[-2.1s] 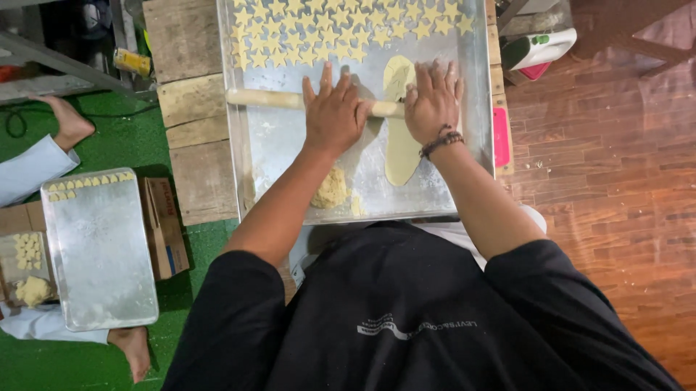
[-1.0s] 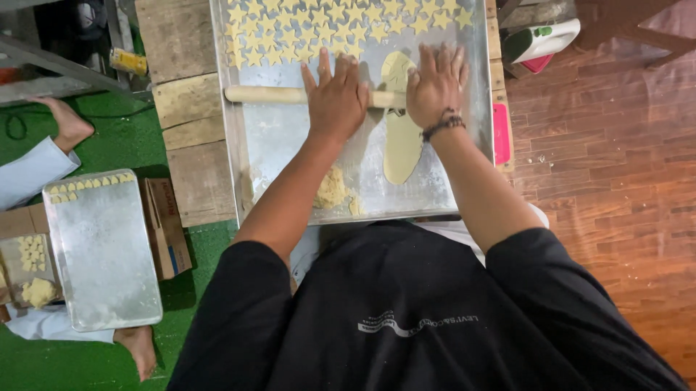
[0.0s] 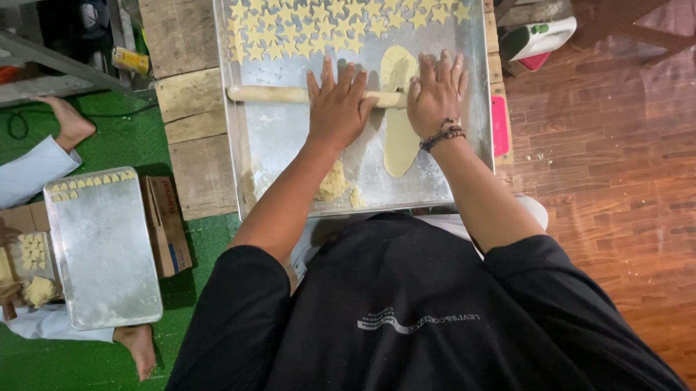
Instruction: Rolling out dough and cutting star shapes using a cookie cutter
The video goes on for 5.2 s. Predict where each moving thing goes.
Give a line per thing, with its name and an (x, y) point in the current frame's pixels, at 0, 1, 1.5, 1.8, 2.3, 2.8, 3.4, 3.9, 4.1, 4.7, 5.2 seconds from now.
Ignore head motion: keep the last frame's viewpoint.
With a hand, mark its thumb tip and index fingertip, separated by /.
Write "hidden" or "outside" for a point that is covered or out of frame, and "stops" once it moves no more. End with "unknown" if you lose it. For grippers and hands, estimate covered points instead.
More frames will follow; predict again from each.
wooden rolling pin: (336, 98) (327, 108) (325, 110) (325, 111) (324, 110) (324, 110) (326, 110) (338, 101) (345, 97) (351, 99) (353, 106)
metal star cookie cutter: (399, 91) (394, 101) (429, 95) (417, 111) (415, 111) (416, 111) (417, 111) (418, 104) stops
left hand: (376, 99)/(363, 69) (334, 120)/(337, 102) (332, 121)/(335, 109) (332, 119)/(333, 110) (332, 120)/(334, 110) (331, 120)/(334, 112) (331, 122)/(333, 114) (351, 111)/(348, 104) (361, 107)/(357, 101) (386, 105)/(377, 81) (384, 108)/(375, 77)
right hand: (416, 78)/(422, 55) (400, 113)/(405, 76) (435, 104)/(451, 75) (424, 121)/(432, 91) (420, 124)/(445, 79) (419, 124)/(448, 76) (422, 123)/(444, 76) (452, 84)/(447, 72) (429, 79)/(436, 68) (425, 75)/(432, 57) (427, 78)/(434, 58)

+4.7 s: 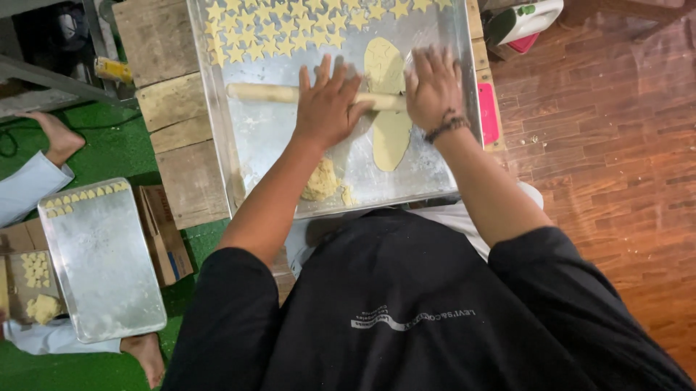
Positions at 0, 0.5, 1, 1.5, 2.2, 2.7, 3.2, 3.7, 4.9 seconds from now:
wooden rolling pin: (335, 99) (337, 106) (335, 104) (336, 105) (338, 102) (337, 107) (316, 113) (293, 114) (293, 113)
metal star cookie cutter: (401, 96) (401, 96) (401, 96) (401, 96) (401, 96) (401, 96) (400, 110) (413, 87) (382, 117)
left hand: (370, 103)/(360, 79) (368, 106)/(358, 75) (370, 100)/(357, 72) (370, 99)/(361, 72) (368, 85)/(361, 63) (369, 123)/(357, 89) (332, 125)/(335, 112) (307, 117)/(310, 112) (304, 114)/(309, 111)
right hand: (407, 69)/(414, 51) (409, 72)/(415, 51) (408, 69)/(415, 48) (411, 65)/(418, 43) (413, 59)/(418, 36) (409, 83)/(416, 57) (412, 113)/(407, 86) (417, 95)/(426, 71) (389, 130)/(399, 94)

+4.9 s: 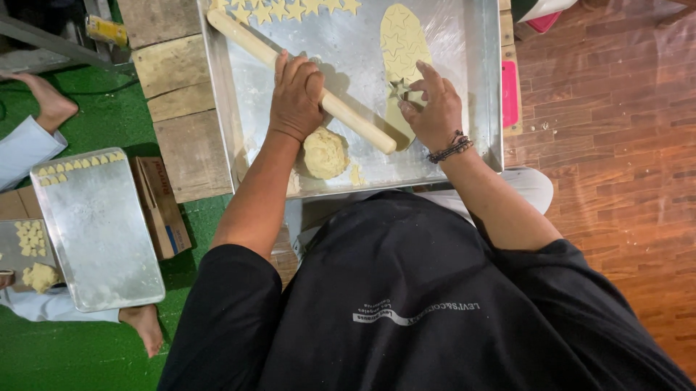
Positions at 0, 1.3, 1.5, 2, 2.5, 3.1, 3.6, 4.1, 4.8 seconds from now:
wooden rolling pin: (302, 81) (317, 79) (324, 73) (335, 77) (338, 75) (336, 75) (341, 70) (332, 60) (303, 40)
left hand: (314, 83)/(319, 80) (331, 88)/(331, 84) (334, 79)/(344, 76) (382, 89)/(364, 60) (380, 66)/(374, 36) (380, 53)/(372, 26) (380, 54)/(375, 30) (351, 70)/(366, 57) (318, 42)/(303, 17)
right hand: (404, 105)/(418, 65) (443, 87)/(431, 72) (417, 70)/(420, 65) (411, 43)/(423, 22) (412, 38)/(425, 10) (417, 31)/(429, 1) (418, 30)/(423, 5) (432, 37)/(435, 15) (412, 100)/(404, 79)

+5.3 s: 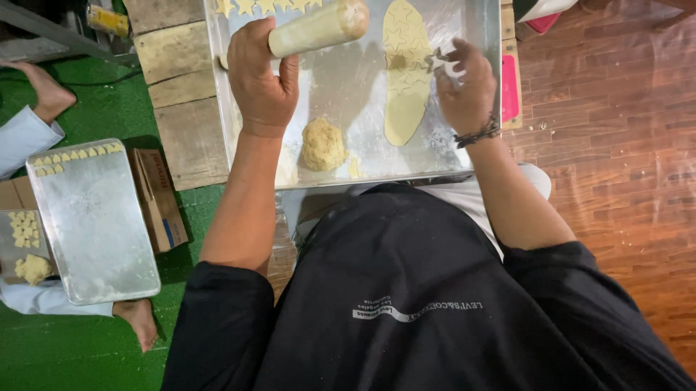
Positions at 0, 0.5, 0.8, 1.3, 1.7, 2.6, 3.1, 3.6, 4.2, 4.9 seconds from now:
wooden rolling pin: (278, 43) (296, 53) (300, 56) (304, 57) (310, 58) (343, 94) (350, 90) (353, 88) (352, 93) (351, 97)
metal star cookie cutter: (438, 61) (415, 102) (414, 101) (418, 94) stops
left hand: (291, 46)/(274, 24) (298, 56)/(285, 33) (304, 59)/(289, 38) (308, 57)/(294, 38) (313, 59)/(302, 39) (376, 111)/(378, 86) (394, 105)/(381, 67) (397, 71)/(385, 47) (397, 76)/(385, 48) (396, 85)/(386, 56)
right hand: (440, 71)/(449, 45) (419, 113)/(423, 76) (421, 111)/(429, 68) (420, 108)/(437, 64) (428, 111)/(431, 82) (449, 67)/(447, 55) (424, 46)/(438, 23) (425, 34)/(443, 9) (426, 44)/(441, 15) (422, 60)/(436, 30)

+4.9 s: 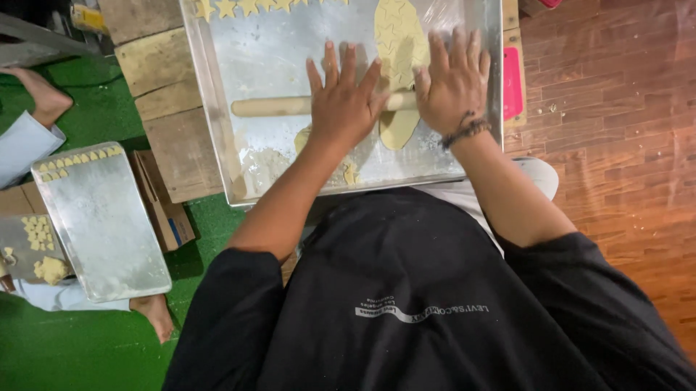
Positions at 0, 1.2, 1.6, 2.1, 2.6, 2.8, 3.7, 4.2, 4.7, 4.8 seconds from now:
wooden rolling pin: (344, 104) (354, 99) (354, 95) (348, 89) (305, 67) (300, 73) (309, 83) stops
metal star cookie cutter: (407, 90) (407, 90) (407, 90) (407, 90) (415, 104) (417, 103) (394, 113) stops
left hand: (390, 91)/(379, 58) (386, 72)/(372, 39) (387, 71)/(374, 38) (365, 99)/(352, 83) (299, 77)/(287, 66) (295, 79)/(282, 74) (304, 82)/(290, 81) stops
right hand: (417, 63)/(432, 29) (417, 45)/(432, 10) (416, 46)/(434, 11) (473, 40)/(478, 12) (419, 110)/(418, 75) (420, 102)/(421, 74) (396, 123)/(406, 93) (398, 116)/(397, 109) stops

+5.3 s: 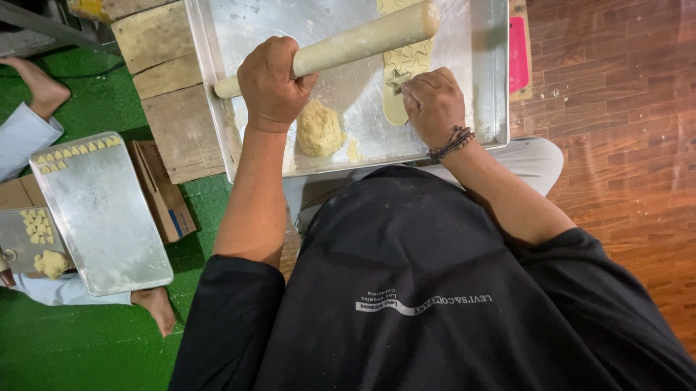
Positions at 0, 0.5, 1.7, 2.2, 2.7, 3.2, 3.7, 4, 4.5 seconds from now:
wooden rolling pin: (313, 58) (326, 63) (328, 91) (333, 91) (331, 85) (329, 79) (328, 76) (330, 86) (330, 83)
left hand: (306, 55)/(292, 58) (314, 64)/(303, 63) (367, 85)/(337, 89) (364, 77)/(338, 90) (356, 59)/(338, 81) (355, 49)/(340, 69) (356, 42)/(342, 59) (358, 65)/(341, 81) (361, 64)/(344, 76)
right hand: (402, 89)/(403, 88) (469, 62)/(456, 50) (400, 51)/(408, 25) (400, 59)/(407, 31) (397, 49)/(411, 16) (397, 39)/(411, 4) (395, 30)/outside (395, 56)/(405, 23) (395, 55)/(404, 21)

